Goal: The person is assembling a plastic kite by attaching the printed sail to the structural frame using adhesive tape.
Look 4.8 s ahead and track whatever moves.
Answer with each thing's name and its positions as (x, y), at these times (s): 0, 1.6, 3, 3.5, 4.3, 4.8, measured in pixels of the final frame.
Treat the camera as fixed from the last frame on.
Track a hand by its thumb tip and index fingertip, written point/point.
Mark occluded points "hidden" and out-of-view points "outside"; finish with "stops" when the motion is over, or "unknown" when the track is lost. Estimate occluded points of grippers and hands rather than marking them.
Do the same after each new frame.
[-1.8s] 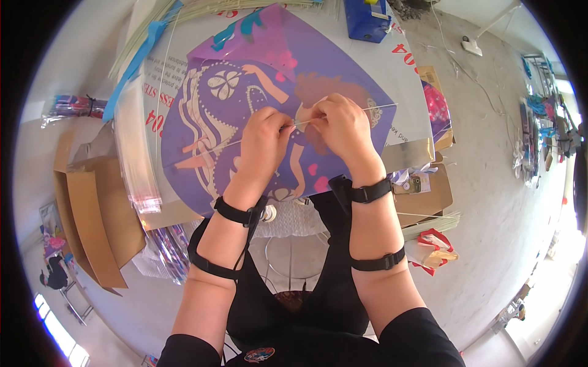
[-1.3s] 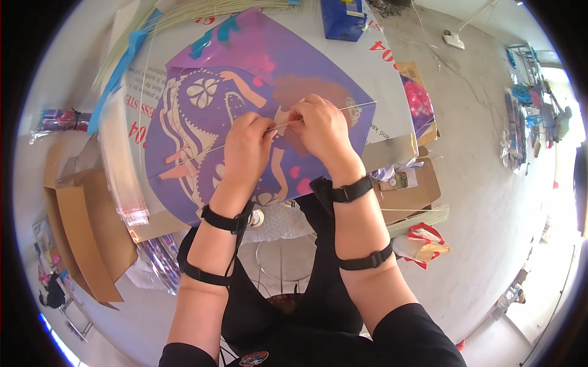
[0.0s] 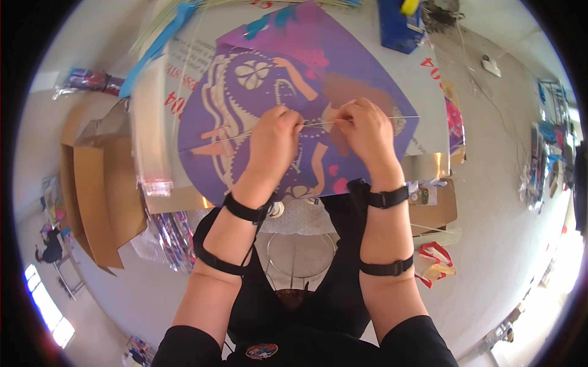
thin pale kite rod: (187, 60) (187, 60) (193, 43) (234, 59) (405, 169) (409, 168)
left hand: (297, 125)/(297, 123) (297, 126)/(296, 124) (182, 103)/(174, 103) (219, 129)/(220, 131) (373, 191)/(370, 193) (381, 193)/(378, 195)
right hand: (341, 122)/(343, 118) (343, 121)/(343, 120) (345, 101)/(347, 96) (411, 65)/(411, 61) (412, 31)/(410, 30) (405, 23)/(405, 27)

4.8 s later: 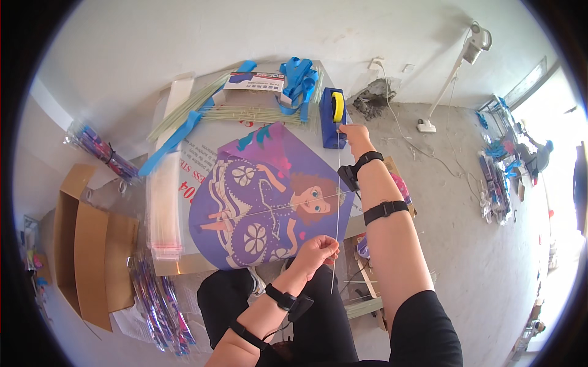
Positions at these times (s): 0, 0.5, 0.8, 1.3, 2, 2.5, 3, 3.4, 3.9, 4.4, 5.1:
thin pale kite rod: (338, 209) (339, 216) (350, 227) (309, 225) (188, 147) (200, 153) stops
long clear tape strip: (340, 129) (345, 174) (349, 227) (349, 224) (343, 212) (342, 218) (342, 220) (340, 219) (300, 215) (280, 203) (283, 205)
left hand: (337, 243)/(336, 246) (339, 240)/(338, 243) (347, 235)/(346, 239) (308, 242)/(308, 244) (181, 185)/(176, 184) (333, 135)/(334, 142) (338, 135)/(334, 137) (327, 140)/(322, 142) (188, 175)/(184, 168) (186, 214)/(183, 208) (199, 217)/(196, 215)
right hand: (340, 126)/(340, 128) (352, 209)/(351, 211) (351, 291)/(347, 293) (361, 295)/(360, 295) (355, 298)/(353, 298) (351, 302)/(350, 304) (347, 311)/(347, 313) (350, 308)/(353, 310) (388, 249)/(388, 248) (374, 184)/(376, 182) (370, 185)/(371, 183)

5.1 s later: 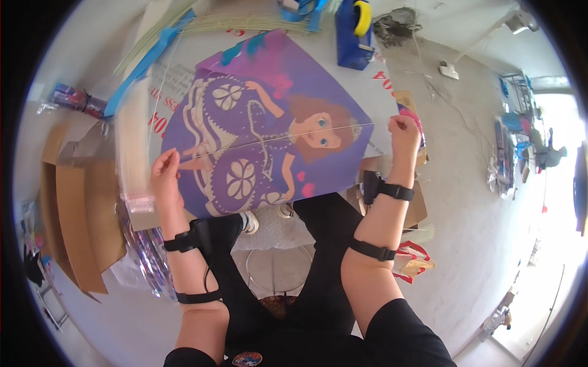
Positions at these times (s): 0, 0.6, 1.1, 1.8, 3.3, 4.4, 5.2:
left hand: (175, 153)/(173, 150) (187, 155)/(181, 150) (188, 156)/(180, 149) (187, 157)/(179, 150) (191, 157)/(182, 150) stops

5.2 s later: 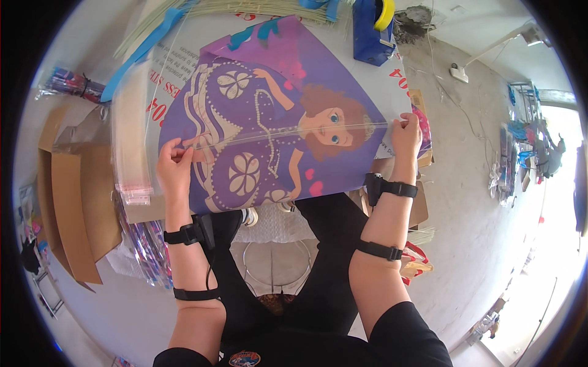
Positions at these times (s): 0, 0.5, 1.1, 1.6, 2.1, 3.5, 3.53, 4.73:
left hand: (189, 149)/(179, 140) (186, 150)/(178, 141) (253, 152)/(251, 127) (343, 148)/(339, 113) unknown

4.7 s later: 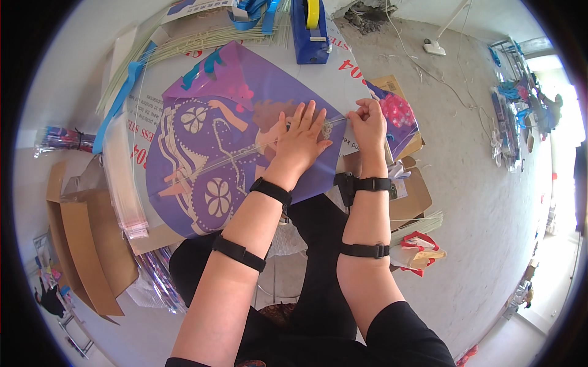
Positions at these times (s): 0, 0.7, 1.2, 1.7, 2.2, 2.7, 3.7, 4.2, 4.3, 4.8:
purple princess kite sail: (241, 138) (241, 138) (241, 138) (241, 138) (241, 138) (241, 138) (246, 158) (189, 135) (184, 116) (198, 119)
thin kite spine rod: (246, 152) (246, 152) (246, 152) (246, 152) (246, 152) (246, 152) (248, 168) (194, 148) (183, 144) (197, 121)
long clear tape strip: (257, 149) (257, 149) (257, 149) (257, 149) (257, 145) (255, 144) (261, 172) (261, 217) (262, 225) (249, 213)

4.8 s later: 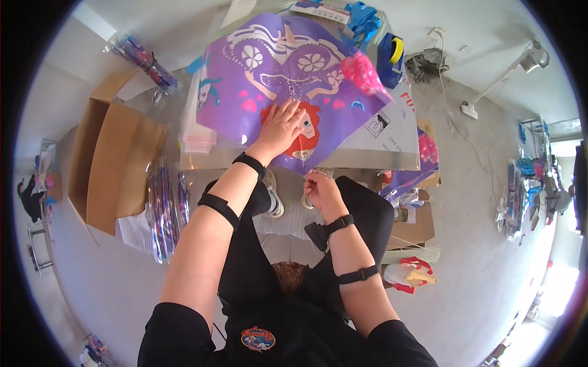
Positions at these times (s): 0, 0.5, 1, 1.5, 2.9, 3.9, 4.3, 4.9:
thin kite spine rod: (294, 90) (296, 95) (295, 91) (294, 96) (295, 90) (278, 90) stops
short clear tape piece: hidden hidden hidden hidden hidden hidden (395, 89) (327, 150)
left hand: (302, 129)/(303, 110) (302, 132)/(302, 112) (297, 140)/(298, 122) (298, 141)/(298, 124) (298, 139)/(298, 122) (292, 143)/(290, 125) (284, 147)/(281, 129) (293, 141)/(290, 122)
right hand: (308, 172)/(309, 173) (307, 184)/(305, 185) (316, 171)/(312, 163) (309, 167)/(311, 165) (307, 166)/(316, 157) (402, 74)/(401, 76) (390, 89)/(389, 91) (336, 145)/(334, 148)

